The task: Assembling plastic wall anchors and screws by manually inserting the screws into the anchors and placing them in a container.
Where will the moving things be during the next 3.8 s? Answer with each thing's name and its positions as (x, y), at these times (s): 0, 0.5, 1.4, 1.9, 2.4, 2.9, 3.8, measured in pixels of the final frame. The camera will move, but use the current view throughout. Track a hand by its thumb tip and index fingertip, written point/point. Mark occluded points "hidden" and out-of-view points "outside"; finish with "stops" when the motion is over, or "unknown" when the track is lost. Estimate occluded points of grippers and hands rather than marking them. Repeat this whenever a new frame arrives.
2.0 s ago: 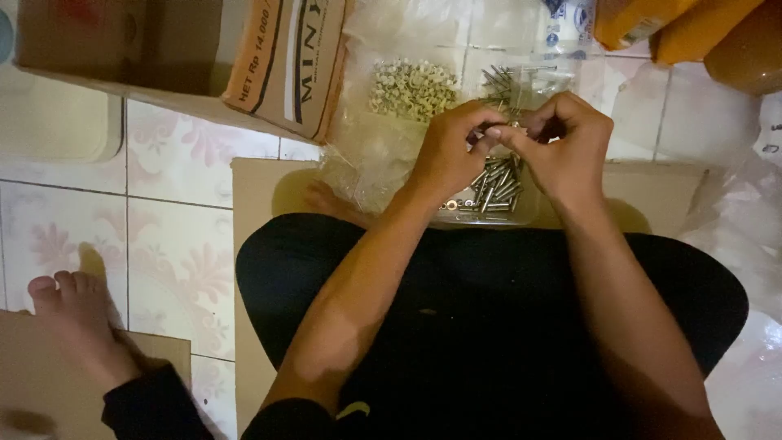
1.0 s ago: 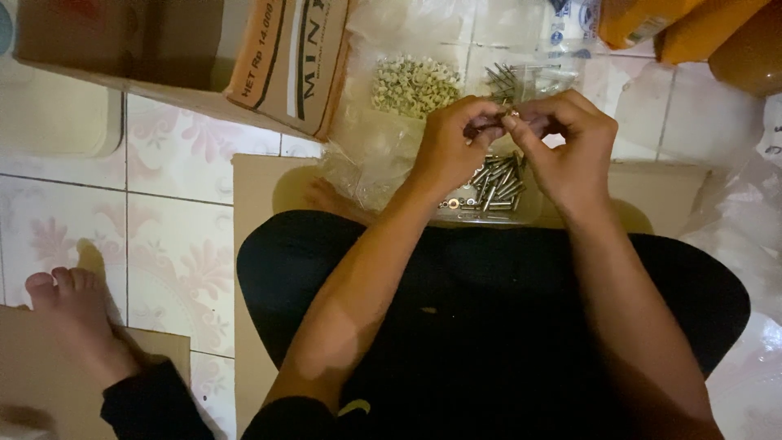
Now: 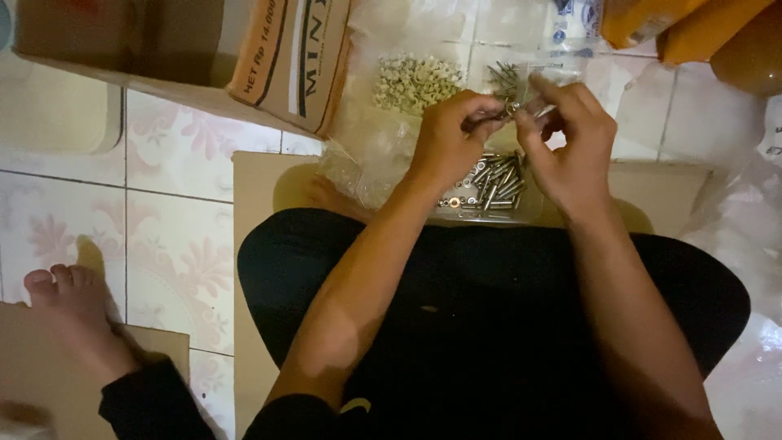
metal bolt with washer and nut: (501, 112) (503, 117) (508, 123) (508, 127) (509, 128) (508, 126) (505, 123)
left hand: (491, 127)/(501, 106) (501, 132)/(504, 114) (505, 138)/(506, 123) (499, 141)/(509, 126) (499, 143)/(506, 130) (500, 140)/(506, 125) (498, 141)/(505, 120)
right hand: (521, 116)/(530, 78) (510, 114)/(524, 109) (512, 126)/(518, 109) (508, 144)/(515, 102) (519, 142)/(519, 112) (507, 136)/(529, 127) (510, 129)/(521, 122)

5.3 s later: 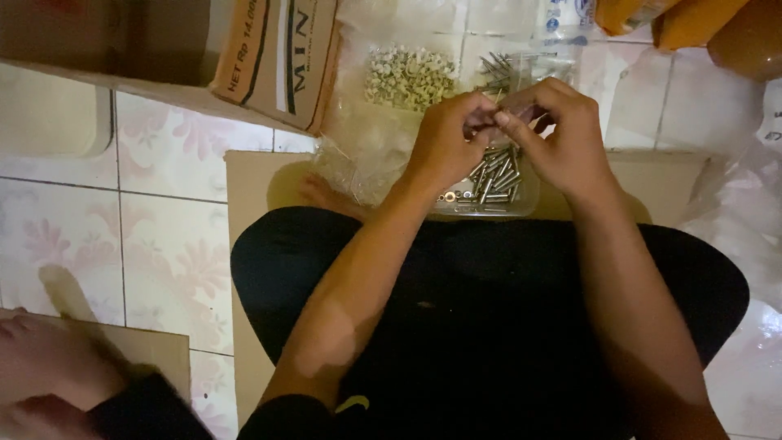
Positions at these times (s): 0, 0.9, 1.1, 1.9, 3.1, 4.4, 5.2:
metal bolt with washer and nut: (496, 112) (530, 98) (512, 107) (488, 124) hidden hidden hidden
left hand: (487, 136)/(496, 118) (449, 127)/(446, 104) (466, 130)/(460, 115) (457, 122)/(457, 115) (461, 130)/(462, 118) (468, 131)/(463, 118) (481, 129)/(480, 123)
right hand: (498, 123)/(507, 114) (513, 99)/(529, 92) (499, 105)/(511, 100) (472, 135)/(478, 122) (485, 189)/(493, 165) (480, 204)/(490, 204) (493, 143)/(493, 129)

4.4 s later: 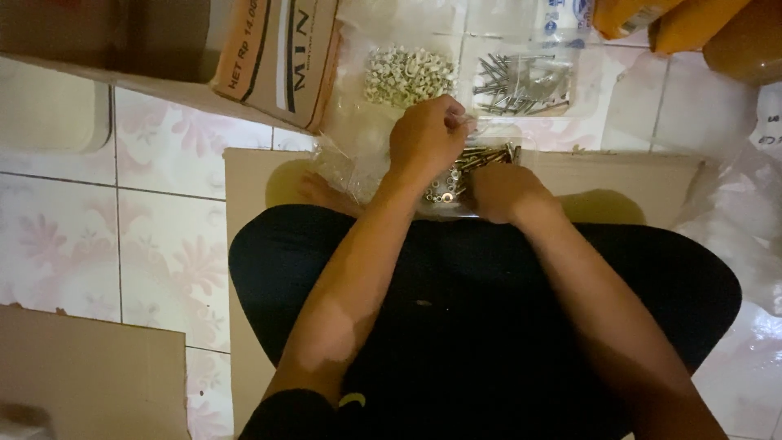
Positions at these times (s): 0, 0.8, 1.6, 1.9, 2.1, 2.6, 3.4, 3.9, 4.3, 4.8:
silver metal bolt: hidden (482, 124) (470, 112) (470, 112) (471, 113) (472, 114) (474, 114) (472, 113) (463, 112) (461, 108)
left hand: (464, 131)/(459, 118) (477, 129)/(476, 123) (472, 123)/(476, 111) (474, 126)/(479, 112) (474, 127)/(479, 114) (475, 128)/(478, 114) (477, 131)/(481, 113) (474, 128)/(478, 113) (463, 121)/(474, 101) (460, 120)/(470, 98)
right hand: (475, 203)/(485, 204) (488, 143)/(488, 129) (483, 162)/(480, 157) (479, 164)/(482, 162) (476, 166)/(480, 163) (480, 164)/(482, 168) (507, 163)/(505, 161) (499, 153)/(490, 147) (500, 126)/(503, 110) (490, 131)/(513, 92)

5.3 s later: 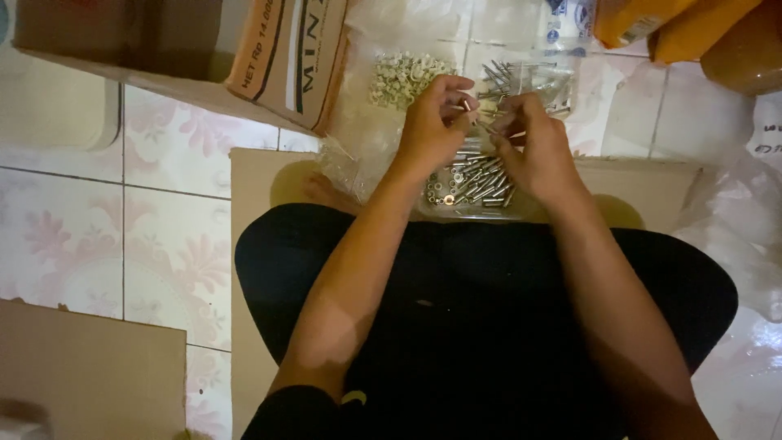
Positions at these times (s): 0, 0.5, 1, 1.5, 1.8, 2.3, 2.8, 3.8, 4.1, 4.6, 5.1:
silver metal bolt: (467, 106) (470, 121) (465, 117) (468, 114) (493, 111) (486, 114) (461, 114) (467, 117) (464, 116) (475, 119) (479, 120)
left hand: (466, 125)/(471, 87) (470, 131)/(482, 103) (475, 129)/(481, 103) (483, 131)/(478, 96) (488, 126)/(485, 101) (488, 130)/(481, 111) (474, 123)/(474, 107) (480, 128)/(477, 112) (474, 127)/(477, 110) (480, 133)/(481, 115) (480, 137)/(485, 118)
right hand: (498, 141)/(506, 108) (503, 131)/(503, 98) (497, 136)/(506, 87) (497, 126)/(502, 87) (487, 131)/(505, 87) (481, 140)/(491, 94) (460, 182)/(461, 181) (442, 187)/(453, 190) (453, 180)/(456, 181) (495, 121)/(494, 109) (492, 121)/(496, 111)

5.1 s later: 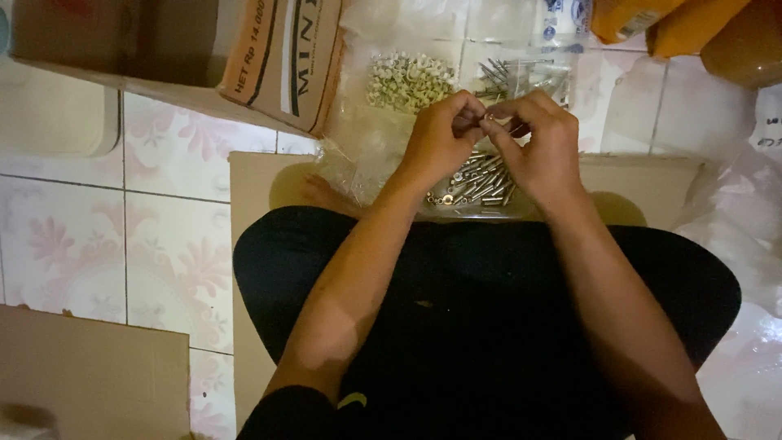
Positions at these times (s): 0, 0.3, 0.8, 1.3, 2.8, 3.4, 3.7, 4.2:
silver metal bolt: (477, 120) (472, 113) (463, 107) (465, 106) (477, 121) stops
small metal washer: (487, 117) (482, 111) (472, 101) (474, 103) (484, 120) (485, 121) (485, 122) hidden
left hand: (478, 137)/(483, 118) (477, 127)/(476, 112) (468, 121)/(466, 107) (470, 122)/(468, 109) (477, 131)/(481, 116) (478, 134)/(481, 120) (477, 137)/(482, 124) (474, 136)/(485, 126)
right hand: (489, 121)/(493, 110) (483, 119)/(498, 112) (458, 183)/(460, 181) (452, 179)/(454, 180) (493, 119)/(488, 112) (495, 121)/(490, 115) (495, 125)/(491, 118) (502, 126)/(494, 123)

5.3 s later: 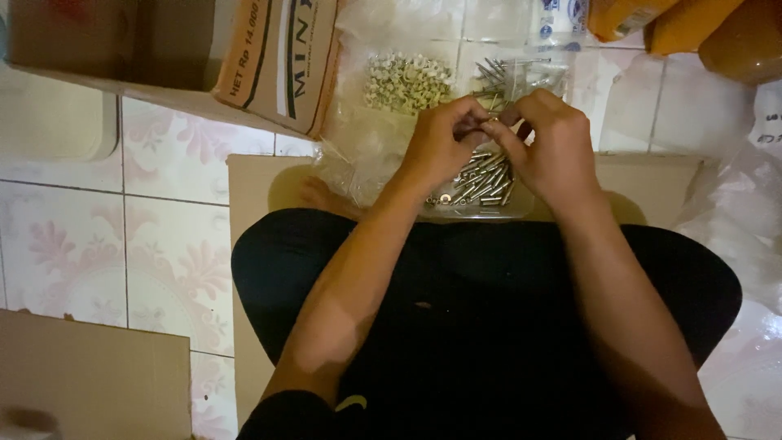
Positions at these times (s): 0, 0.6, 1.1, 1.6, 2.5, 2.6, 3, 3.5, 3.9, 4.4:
silver metal bolt: (484, 122) (487, 122) (488, 116) (487, 117) (488, 116) (492, 113) (493, 118) (500, 121) (491, 109) (502, 118)
right hand: (488, 127)/(505, 123) (488, 125)/(508, 120) (492, 122)/(501, 91) (487, 125)/(504, 112) (492, 124)/(503, 111) (496, 118)/(494, 100) (504, 126)/(506, 110) (509, 124)/(505, 105) (493, 117)/(496, 99) (497, 114)/(501, 102)

